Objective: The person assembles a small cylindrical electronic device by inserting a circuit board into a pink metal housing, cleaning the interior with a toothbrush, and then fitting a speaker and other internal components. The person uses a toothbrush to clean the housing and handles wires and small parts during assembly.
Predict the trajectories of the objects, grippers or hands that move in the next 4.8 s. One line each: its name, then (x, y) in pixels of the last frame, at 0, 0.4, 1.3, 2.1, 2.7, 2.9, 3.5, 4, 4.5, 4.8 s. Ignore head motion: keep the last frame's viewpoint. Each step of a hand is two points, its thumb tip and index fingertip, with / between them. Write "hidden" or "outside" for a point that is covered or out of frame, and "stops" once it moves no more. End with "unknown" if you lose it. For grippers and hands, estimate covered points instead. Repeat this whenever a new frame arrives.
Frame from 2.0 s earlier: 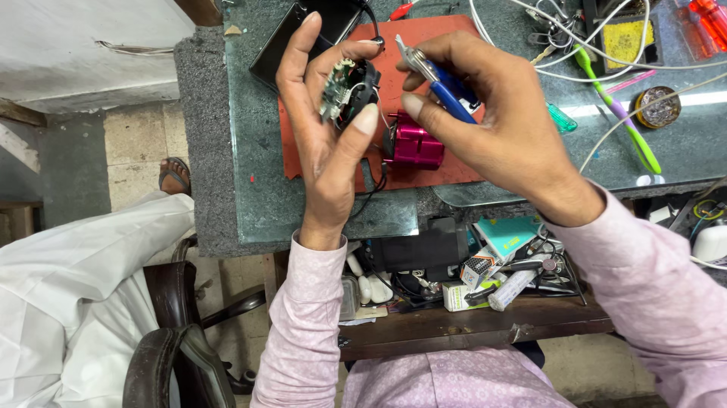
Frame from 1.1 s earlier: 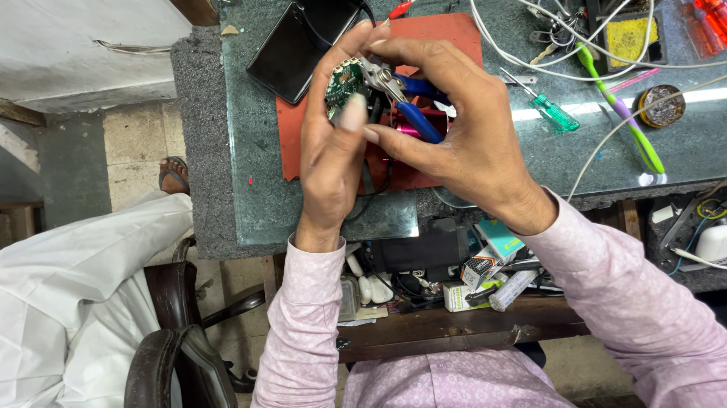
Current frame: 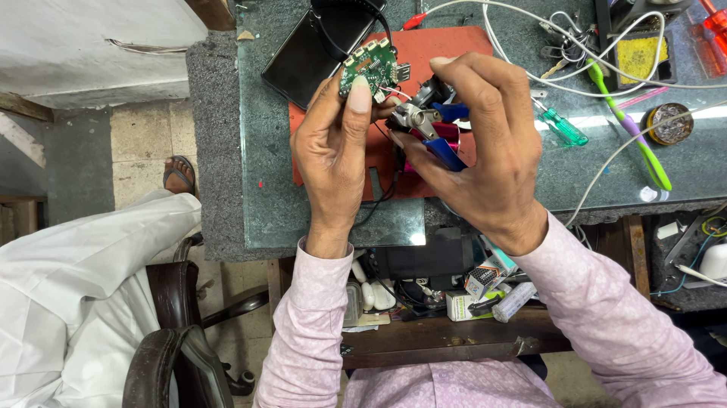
blue-handled cutting pliers: (432, 127) (466, 91) (557, 56) (546, 78) stops
pink metal cylindrical housing: (434, 142) (434, 142) (434, 142) (452, 157) (428, 153) (435, 154) (447, 156) (450, 156) (465, 172) (465, 178)
round green circuit board: (370, 70) (370, 73) (360, 73) (325, 106) (342, 164) (356, 163) hidden hidden hidden hidden
black round plastic battery holder: (429, 94) (410, 104) (400, 97) (369, 120) (368, 158) (374, 163) (388, 170) (385, 175) (382, 180) (371, 177)
small round speaker driver: (401, 152) (401, 152) (401, 152) (412, 152) (411, 151) (421, 153) (430, 153) (435, 151) (422, 159) (420, 163)
left hand: (359, 100)/(368, 66) (358, 85)/(344, 47) (352, 87)/(335, 44) (322, 119)/(310, 82) (362, 161)/(354, 120) (395, 170)/(374, 126) (435, 189)/(425, 151) (435, 186)/(443, 134) (413, 171)/(411, 144) (405, 178)/(396, 156)
right hand: (401, 131)/(442, 70) (430, 114)/(442, 70) (545, 74)/(582, 45) (421, 190)/(446, 118) (417, 191)/(441, 124) (414, 190)/(440, 118) (428, 184)/(448, 128) (421, 187)/(452, 121) (423, 192)/(449, 139) (422, 196)/(455, 142)

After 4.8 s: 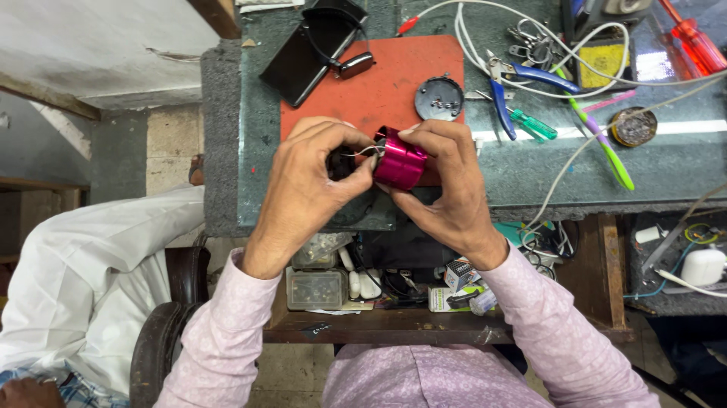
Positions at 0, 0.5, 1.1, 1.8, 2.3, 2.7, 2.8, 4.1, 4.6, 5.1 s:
pink metal cylindrical housing: (401, 159) (403, 160) (404, 158) (414, 146) (441, 142) (384, 76) (380, 80) stops
black round plastic battery holder: (340, 164) (341, 168) (339, 168) (309, 160) (326, 170) (333, 168) (332, 170) (325, 157) (312, 147) (312, 147)
small round speaker driver: (378, 152) (380, 153) (378, 152) (353, 138) (361, 151) (359, 144) (355, 150) (377, 164) stops
green and purple toothbrush: (593, 126) (593, 126) (593, 126) (593, 126) (593, 126) (593, 126) (593, 126) (680, 184) (421, 186) (420, 209)
left hand: (370, 166)/(363, 147) (372, 166)/(365, 148) (372, 164)/(368, 144) (333, 155)/(324, 134) (347, 161)/(343, 127) (357, 169)/(347, 123) (367, 175)/(347, 127) (386, 185)/(359, 145) (382, 189)/(363, 152) (379, 192)/(365, 149)
right hand: (390, 186)/(410, 135) (395, 187)/(407, 134) (394, 182)/(406, 133) (396, 172)/(441, 136) (424, 167)/(456, 136) (380, 110)/(396, 71) (387, 117)/(394, 74) (595, 256)/(606, 228) (450, 219)/(424, 180) (441, 227)/(427, 203)

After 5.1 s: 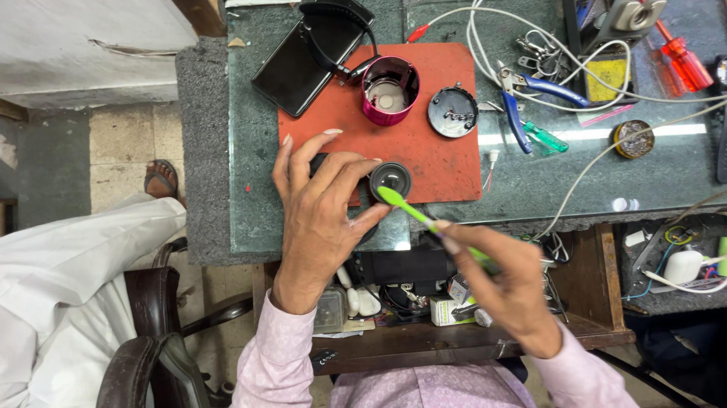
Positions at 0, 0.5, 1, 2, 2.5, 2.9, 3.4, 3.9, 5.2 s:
green and purple toothbrush: (437, 228) (473, 200) (486, 192) (431, 215) (432, 227) (462, 214) (455, 247) (494, 220) (411, 211)
left hand: (390, 210)/(378, 167) (394, 212)/(378, 170) (394, 214)/(379, 173) (398, 213)/(378, 174) (394, 218)/(379, 175) (397, 215)/(378, 174) (397, 214)/(383, 174) (400, 213)/(379, 174) (404, 218)/(375, 183)
right hand: (456, 244)/(444, 221) (485, 213)/(479, 193) (483, 208)/(475, 190) (444, 226)/(435, 207) (442, 235)/(430, 216) (470, 218)/(462, 199) (465, 254)/(456, 235) (497, 229)/(495, 209) (424, 242)/(412, 206)

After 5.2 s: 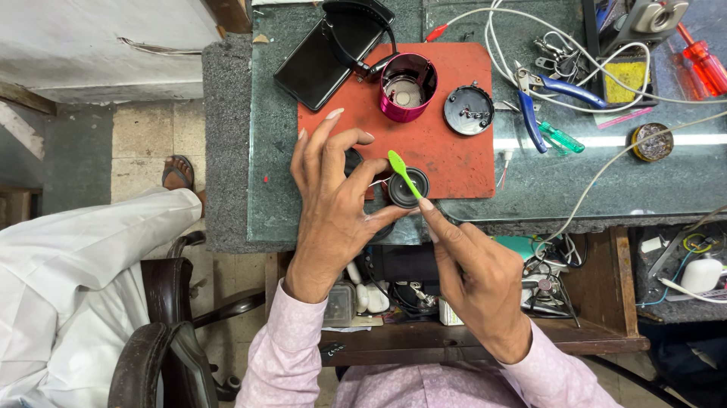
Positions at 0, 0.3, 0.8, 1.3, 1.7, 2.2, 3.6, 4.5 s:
pink metal cylindrical housing: (407, 87) (407, 87) (407, 87) (407, 87) (407, 87) (407, 87) (473, 166) (481, 176)
black round plastic battery holder: (351, 163) (351, 163) (351, 163) (375, 202) (397, 238) (338, 203) (349, 170) hidden
small round speaker driver: (408, 187) (410, 186) (406, 185) (404, 200) (384, 185) (365, 170) (359, 150) (360, 155)
green and purple toothbrush: (424, 204) (423, 227) (562, 212) (598, 187) (606, 184) (562, 48) (542, 73) (542, 73)
left hand: (417, 211)/(389, 176) (414, 211)/(392, 176) (414, 207)/(399, 171) (437, 231)/(378, 169) (432, 265)/(413, 234) (385, 187)/(348, 137) (379, 167)/(345, 131) (380, 172)/(344, 137)
right hand: (435, 235)/(426, 198) (442, 257)/(427, 222) (568, 220)/(578, 198) (597, 197)/(608, 182) (604, 194)/(617, 185) (569, 71)/(576, 42) (444, 183)/(489, 118) (461, 215)/(526, 140)

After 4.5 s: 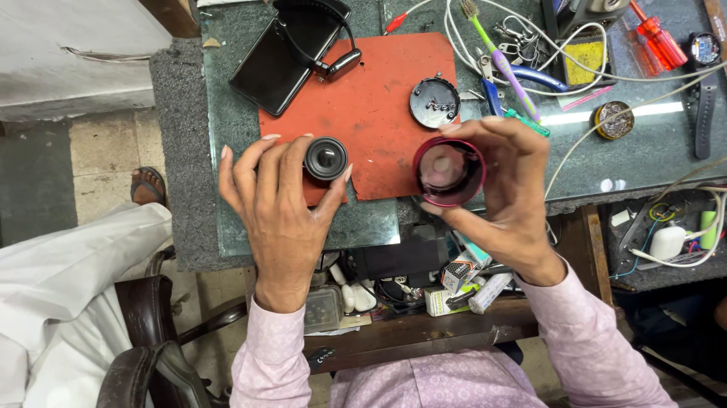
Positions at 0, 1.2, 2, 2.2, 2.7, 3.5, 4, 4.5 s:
pink metal cylindrical housing: (449, 171) (395, 156) (395, 156) (395, 156) (395, 156) (390, 160) (391, 165) (389, 168)
round green circuit board: hidden (298, 144) (356, 168) (362, 188) (353, 135) (344, 131) stops
black round plastic battery holder: hidden (305, 172) (332, 190) (334, 192) (328, 148) (316, 153) stops
small round speaker driver: (326, 159) (384, 209) (382, 193) (384, 180) (412, 154) (411, 150) (409, 156) (405, 158)
left hand: (349, 174)/(308, 142) (368, 213)/(364, 195) (377, 216)/(302, 169) (357, 204)/(293, 153) (350, 162)/(315, 108) (423, 184)/(368, 138) (423, 190)/(374, 147) (426, 190)/(374, 150)
right hand: (433, 211)/(489, 133) (398, 206)/(385, 177) (385, 212)/(389, 170) (395, 202)/(384, 149) (431, 179)/(399, 129) (439, 177)/(400, 122) (432, 184)/(400, 133) (433, 181)/(400, 133)

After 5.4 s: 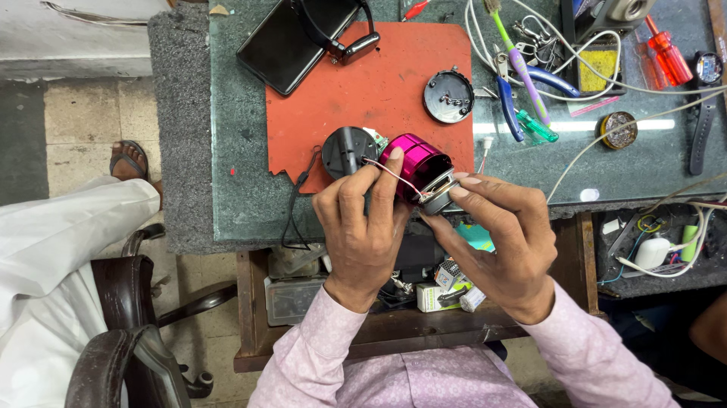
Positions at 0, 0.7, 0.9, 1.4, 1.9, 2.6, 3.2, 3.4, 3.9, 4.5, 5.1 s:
pink metal cylindrical housing: (415, 165) (409, 156) (408, 156) (404, 166) (400, 173) (393, 172) (396, 170) (395, 166) (392, 161) (401, 172) (415, 169)
round green circuit board: (374, 139) (374, 139) (374, 139) (368, 153) (361, 169) (373, 144) hidden hidden hidden hidden hidden
black round plastic battery holder: (349, 153) (349, 153) (349, 153) (337, 162) (334, 171) (337, 148) (336, 144) (335, 140) (332, 138) (346, 136) (358, 137)
small round speaker driver: (441, 193) (433, 161) (436, 153) (425, 155) (417, 152) (413, 150) (414, 153) (412, 151) (404, 153) (405, 166) (423, 157)
left hand: (410, 192)/(398, 155) (412, 189)/(395, 144) (412, 189)/(379, 156) (358, 180)/(327, 117) (385, 188)/(366, 139) (421, 182)/(378, 124) (426, 182)/(382, 124) (427, 178)/(379, 123) (428, 173)/(384, 121) (418, 195)/(387, 128) (425, 191)/(398, 122)
right hand: (431, 213)/(459, 190) (432, 191)/(451, 140) (440, 184)/(450, 134) (430, 187)/(424, 135) (419, 185)/(416, 120) (429, 193)/(402, 123) (437, 192)/(389, 129) (437, 190)/(394, 120) (443, 174)/(399, 131) (431, 198)/(377, 141) (449, 197)/(400, 129)

